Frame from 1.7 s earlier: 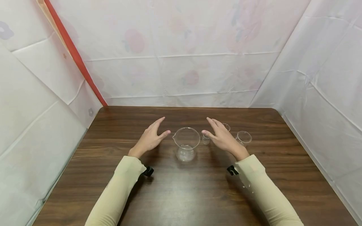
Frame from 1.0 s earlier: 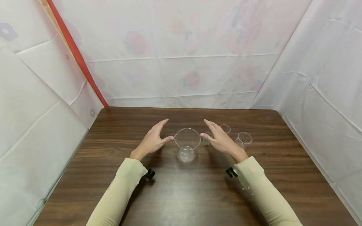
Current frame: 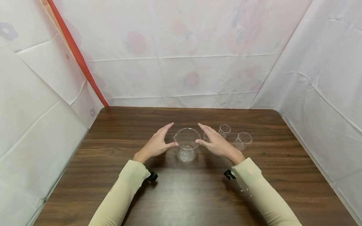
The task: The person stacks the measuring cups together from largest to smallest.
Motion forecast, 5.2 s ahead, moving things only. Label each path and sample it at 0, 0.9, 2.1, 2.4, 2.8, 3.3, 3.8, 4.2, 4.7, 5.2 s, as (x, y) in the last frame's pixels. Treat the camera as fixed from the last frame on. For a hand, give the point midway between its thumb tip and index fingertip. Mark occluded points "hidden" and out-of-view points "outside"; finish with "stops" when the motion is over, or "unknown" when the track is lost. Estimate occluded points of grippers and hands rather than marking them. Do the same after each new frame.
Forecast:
large glass beaker: (187, 144) (187, 144) (187, 145) (187, 145) (187, 145) (187, 145) (189, 146) (192, 149) (194, 151) (196, 156)
left hand: (172, 134) (175, 139) (179, 143) (179, 143) (179, 143) (180, 143) (181, 144) (184, 147) (186, 149) (187, 154)
right hand: (192, 132) (189, 136) (188, 142) (187, 142) (187, 142) (187, 142) (189, 143) (192, 146) (194, 149) (196, 154)

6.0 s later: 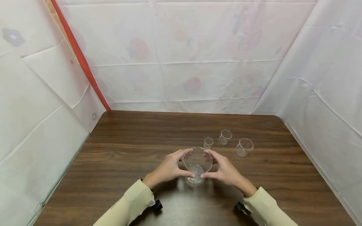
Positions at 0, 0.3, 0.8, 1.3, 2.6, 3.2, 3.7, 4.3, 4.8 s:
right hand: (198, 164) (198, 164) (197, 164) (197, 164) (200, 163) (205, 155) (211, 149) (218, 145) (222, 142)

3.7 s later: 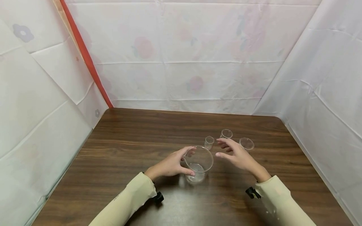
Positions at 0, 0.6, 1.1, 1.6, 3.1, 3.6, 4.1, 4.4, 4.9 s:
right hand: (212, 148) (219, 144) (223, 141) (230, 137) (238, 141) (238, 145) stops

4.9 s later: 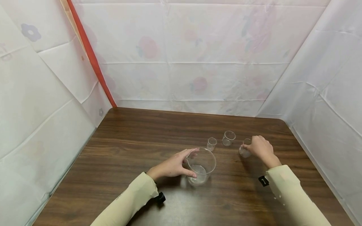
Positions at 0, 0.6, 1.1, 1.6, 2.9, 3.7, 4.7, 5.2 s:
medium glass beaker: (247, 149) (246, 149) (245, 147) (245, 145) (239, 140) (236, 137) (231, 137) (228, 138)
right hand: (243, 149) (242, 144) (241, 142) (240, 140) (234, 135) (231, 132) (225, 133) (223, 134)

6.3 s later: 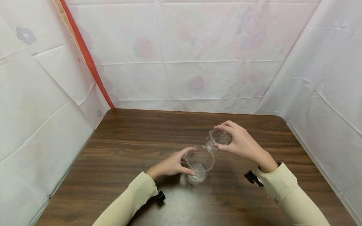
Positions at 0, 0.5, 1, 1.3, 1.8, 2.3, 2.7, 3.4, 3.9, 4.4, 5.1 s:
medium glass beaker: (217, 141) (212, 145) (205, 150) (203, 153) (201, 157) (200, 160) (199, 161) (198, 163) (197, 165) stops
right hand: (211, 138) (204, 142) (198, 148) (196, 151) (193, 155) (192, 159) (192, 160) (191, 162) (191, 163) (191, 166) (190, 166)

